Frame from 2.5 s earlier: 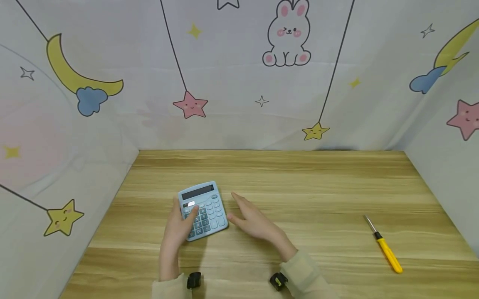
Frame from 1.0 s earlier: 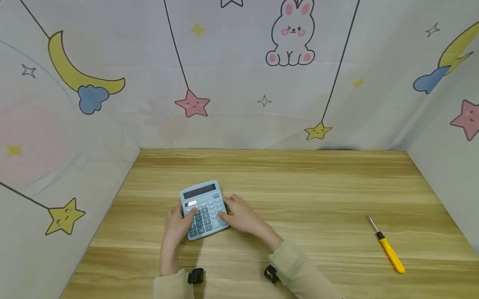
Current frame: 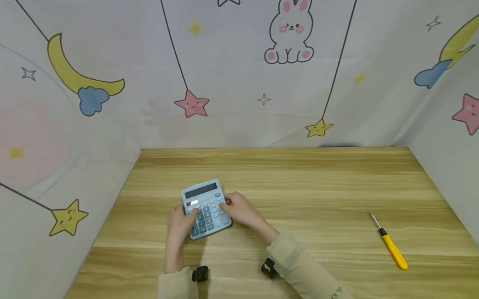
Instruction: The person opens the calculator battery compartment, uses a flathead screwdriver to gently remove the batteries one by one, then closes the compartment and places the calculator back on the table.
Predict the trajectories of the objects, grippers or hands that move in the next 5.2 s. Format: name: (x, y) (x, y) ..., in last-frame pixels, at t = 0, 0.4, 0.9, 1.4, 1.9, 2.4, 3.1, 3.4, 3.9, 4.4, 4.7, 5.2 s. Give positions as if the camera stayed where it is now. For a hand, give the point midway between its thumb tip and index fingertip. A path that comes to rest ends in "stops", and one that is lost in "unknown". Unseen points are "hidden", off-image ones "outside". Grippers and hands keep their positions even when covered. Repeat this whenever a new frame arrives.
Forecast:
light blue calculator: (206, 208) (205, 208) (205, 208) (205, 207) (204, 205) (203, 203) (204, 201) (203, 200) (202, 198) stops
left hand: (187, 205) (187, 206) (186, 206) (186, 205) (185, 203) (184, 202) (183, 199) stops
right hand: (216, 202) (215, 205) (216, 204) (216, 201) (215, 200) (215, 199) (216, 194) (215, 193) (215, 192) (215, 190) (215, 187) (216, 185)

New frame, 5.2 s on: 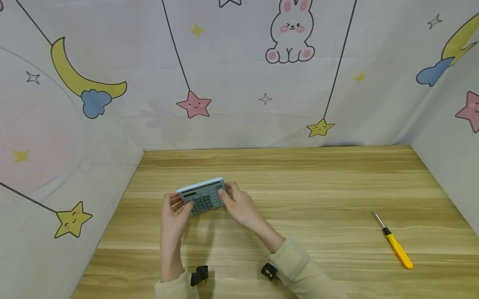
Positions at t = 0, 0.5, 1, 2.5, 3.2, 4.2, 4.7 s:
light blue calculator: (203, 196) (203, 195) (202, 194) (204, 201) (206, 205) (209, 206) (210, 208)
left hand: (184, 197) (183, 193) (180, 193) (183, 201) (185, 205) (190, 206) (191, 206)
right hand: (218, 186) (218, 185) (218, 184) (218, 192) (219, 196) (221, 196) (222, 200)

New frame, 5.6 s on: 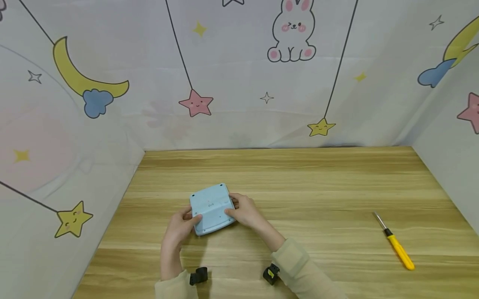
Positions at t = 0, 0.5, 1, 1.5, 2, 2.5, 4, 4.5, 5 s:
right hand: (223, 200) (224, 201) (224, 203) (224, 202) (225, 203) (224, 203) (214, 207) (210, 211) (210, 211)

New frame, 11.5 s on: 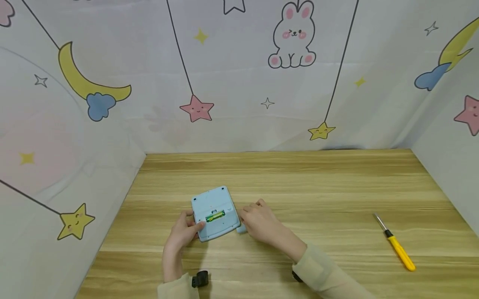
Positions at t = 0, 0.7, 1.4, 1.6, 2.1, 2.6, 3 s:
right hand: (238, 217) (244, 223) (244, 223) (244, 224) (246, 222) (254, 219) (263, 217)

